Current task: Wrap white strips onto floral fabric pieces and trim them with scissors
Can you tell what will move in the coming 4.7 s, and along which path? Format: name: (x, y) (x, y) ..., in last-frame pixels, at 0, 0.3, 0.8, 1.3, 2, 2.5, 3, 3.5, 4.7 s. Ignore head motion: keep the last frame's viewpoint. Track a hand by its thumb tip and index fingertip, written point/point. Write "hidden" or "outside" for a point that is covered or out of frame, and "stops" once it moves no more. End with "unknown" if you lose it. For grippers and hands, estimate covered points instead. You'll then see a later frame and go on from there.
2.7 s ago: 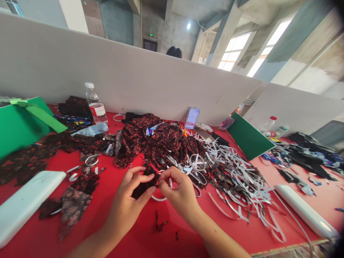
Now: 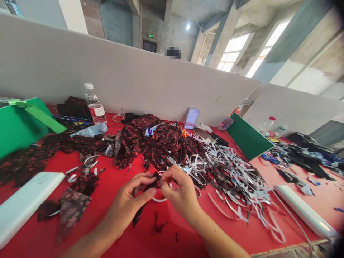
floral fabric-wrapped card with white strips: (145, 193) (145, 192) (145, 192) (145, 199) (144, 207) (145, 205) (145, 203) (145, 202) (145, 198)
right hand: (165, 183)/(163, 187) (163, 182)/(161, 185) (165, 184)/(164, 188) (166, 182)/(164, 186) (163, 180)/(157, 178) (165, 174)/(160, 174) (163, 177)/(162, 179) stops

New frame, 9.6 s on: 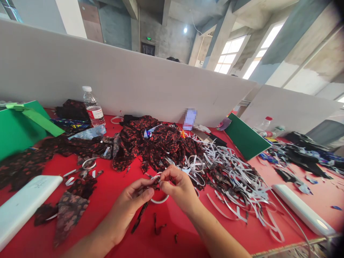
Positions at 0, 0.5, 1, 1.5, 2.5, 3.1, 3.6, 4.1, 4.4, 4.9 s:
floral fabric-wrapped card with white strips: (145, 203) (145, 202) (145, 189) (146, 199) (145, 204) (147, 202) (148, 199) (150, 202) (150, 204) (149, 206)
left hand: (155, 189)/(157, 183) (154, 187)/(154, 180) (151, 190)/(154, 182) (152, 188)/(154, 181) (146, 186)/(148, 181) (142, 181)/(153, 173) (147, 181)/(152, 176) (151, 186)/(156, 177) (153, 187)/(159, 181) (155, 188)/(160, 183)
right hand: (163, 182)/(161, 184) (162, 181)/(160, 181) (162, 183)/(161, 187) (161, 180)/(160, 185) (174, 169)/(172, 173) (182, 164)/(176, 166) (151, 193)/(147, 197) (156, 194)/(152, 199) stops

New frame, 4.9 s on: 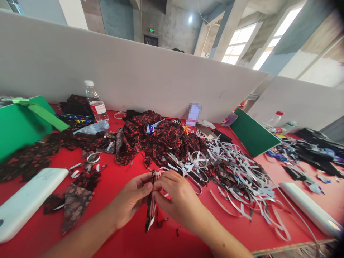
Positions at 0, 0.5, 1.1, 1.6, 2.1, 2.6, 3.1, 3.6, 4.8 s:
floral fabric-wrapped card with white strips: (151, 201) (152, 200) (153, 196) (152, 197) (154, 195) (152, 173) (154, 192) (151, 182) (156, 182)
left hand: (156, 184)/(162, 178) (156, 182)/(162, 178) (155, 179)/(156, 174) (156, 179)/(158, 176) (154, 178)/(156, 173) (148, 181)/(141, 159) (148, 175)/(154, 182) (147, 181)/(156, 171) (156, 190)/(155, 179)
right hand: (156, 190)/(154, 196) (156, 190)/(154, 195) (157, 186)/(153, 190) (157, 186)/(152, 191) (158, 186)/(155, 191) (155, 193)/(161, 160) (164, 189)/(157, 165) (172, 174)/(161, 163) (161, 181)/(161, 183)

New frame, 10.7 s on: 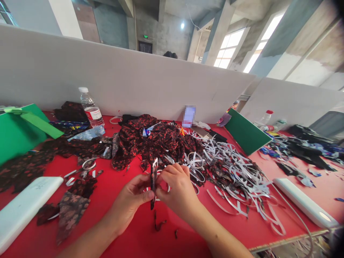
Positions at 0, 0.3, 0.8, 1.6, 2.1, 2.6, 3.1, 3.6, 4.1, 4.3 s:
floral fabric-wrapped card with white strips: (154, 183) (154, 184) (149, 184) (145, 205) (147, 202) (144, 203) (143, 205) (145, 207) (145, 199) (144, 198)
left hand: (155, 192)/(154, 180) (152, 191)/(153, 179) (141, 187)/(151, 173) (143, 183)/(152, 178) (149, 185)/(147, 183) (153, 189)/(149, 186) (152, 191)/(150, 187) (155, 191)/(152, 188) (152, 186)/(149, 182) (151, 187)/(148, 182)
right hand: (159, 185)/(158, 187) (164, 182)/(160, 184) (178, 162)/(171, 161) (159, 176)/(157, 184) (158, 178)/(155, 180) (157, 181)/(154, 187) (158, 183)/(155, 190) (159, 181)/(155, 185) (155, 182)/(155, 183) (156, 183)/(155, 185)

